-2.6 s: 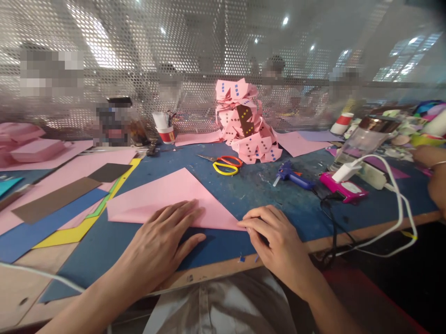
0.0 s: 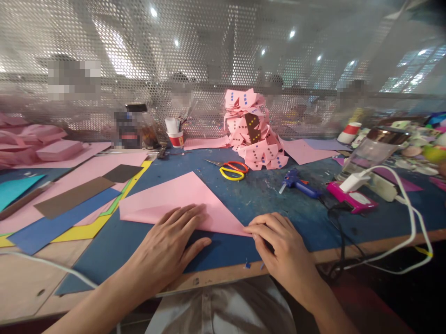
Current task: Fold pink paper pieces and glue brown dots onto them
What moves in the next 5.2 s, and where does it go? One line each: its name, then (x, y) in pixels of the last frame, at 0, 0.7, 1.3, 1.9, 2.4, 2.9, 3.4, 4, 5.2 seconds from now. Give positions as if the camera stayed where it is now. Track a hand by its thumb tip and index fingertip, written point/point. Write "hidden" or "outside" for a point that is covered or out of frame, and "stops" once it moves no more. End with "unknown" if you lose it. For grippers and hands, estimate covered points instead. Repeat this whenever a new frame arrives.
left hand: (207, 242)/(209, 215) (205, 242)/(209, 220) (201, 255)/(206, 224) (198, 253)/(205, 225) (196, 254)/(202, 229) (197, 253)/(203, 223) (195, 254)/(203, 223) (195, 253)/(203, 221) (193, 229)/(199, 227)
right hand: (260, 234)/(245, 232) (259, 235)/(245, 232) (256, 233)/(244, 225) (207, 251)/(201, 238) (207, 254)/(202, 238) (222, 252)/(216, 243) (240, 251)/(230, 242) (263, 248)/(256, 247) (240, 251)/(231, 245)

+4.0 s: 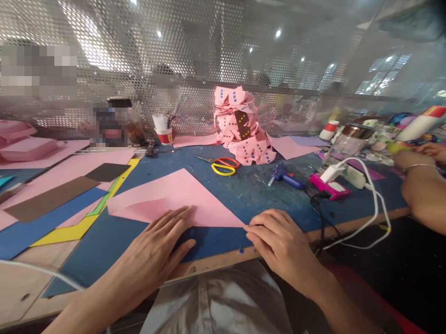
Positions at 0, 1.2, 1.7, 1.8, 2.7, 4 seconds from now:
left hand: (191, 245)/(197, 214) (188, 222)/(193, 220) (181, 224)/(189, 219) (180, 225)/(189, 219) (162, 223)/(171, 217) (149, 222)/(154, 203)
right hand: (254, 234)/(248, 234) (234, 238)/(225, 234) stops

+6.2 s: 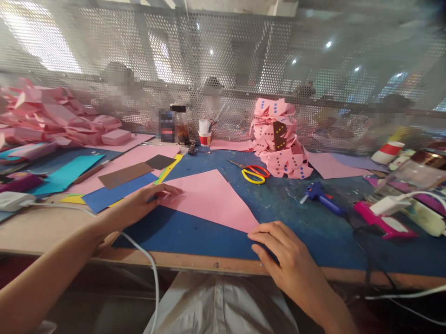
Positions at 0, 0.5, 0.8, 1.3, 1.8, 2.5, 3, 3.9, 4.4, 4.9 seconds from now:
pink paper sheet: (208, 198) (207, 197) (199, 193) (198, 192) (199, 192) (200, 193) (202, 194) (207, 195) (210, 191) (211, 192)
left hand: (165, 197)/(180, 194) (171, 209)/(188, 211) (174, 215)/(192, 216) (174, 219)/(200, 216) (176, 219)/(198, 217) (177, 220)/(198, 217) (178, 220)/(199, 216) (183, 221)/(198, 215) (213, 216)/(218, 211) (206, 215)/(217, 210)
right hand: (259, 247)/(250, 241) (256, 244)/(249, 241) (222, 234)/(217, 233) (212, 220)/(201, 218) (224, 224)/(213, 224) (233, 227)/(222, 228) (254, 233)/(242, 234) (285, 239)/(273, 240) (266, 242)/(257, 239) (266, 241)/(256, 238)

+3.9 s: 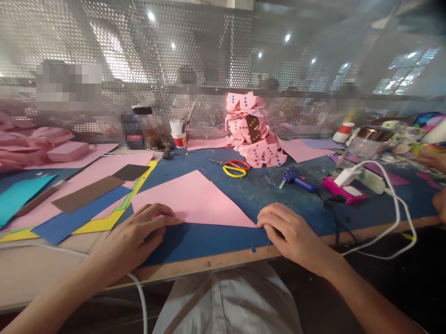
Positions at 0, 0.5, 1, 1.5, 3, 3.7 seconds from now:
left hand: (166, 230)/(182, 221) (198, 217)/(203, 211) (191, 219)/(202, 211) (181, 216)/(195, 206) (177, 216)/(189, 205) (159, 214)/(175, 201)
right hand: (268, 224)/(258, 227) (253, 230)/(244, 230) stops

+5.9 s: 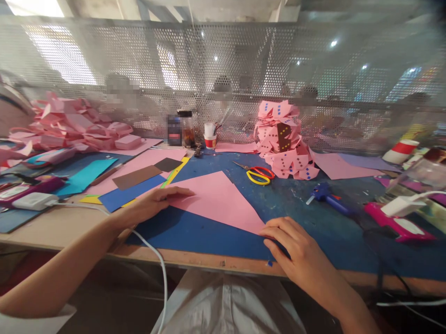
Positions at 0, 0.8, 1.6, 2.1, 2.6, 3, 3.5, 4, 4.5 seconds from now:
pink paper sheet: (214, 199) (217, 192) (212, 198) (211, 198) (215, 204) (217, 206) (217, 197) (230, 174) (225, 167)
right hand: (270, 240)/(260, 236) (271, 241)/(262, 238) (252, 231)/(250, 212) (250, 227)/(248, 204) (239, 194)/(238, 186) (224, 189)/(223, 180) (231, 177)/(228, 172) (247, 156)/(247, 152) (243, 159)/(246, 163)

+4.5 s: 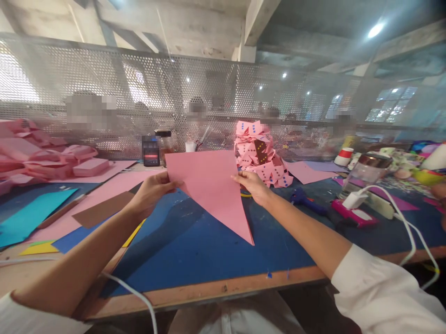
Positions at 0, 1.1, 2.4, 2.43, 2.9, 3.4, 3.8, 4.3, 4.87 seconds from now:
pink paper sheet: (214, 185) (211, 228) (210, 211) stops
left hand: (184, 181)/(186, 177) (178, 241)/(188, 233) (175, 220)/(168, 224) stops
right hand: (230, 176)/(233, 178) (246, 232)/(240, 224) (240, 212)/(249, 220) stops

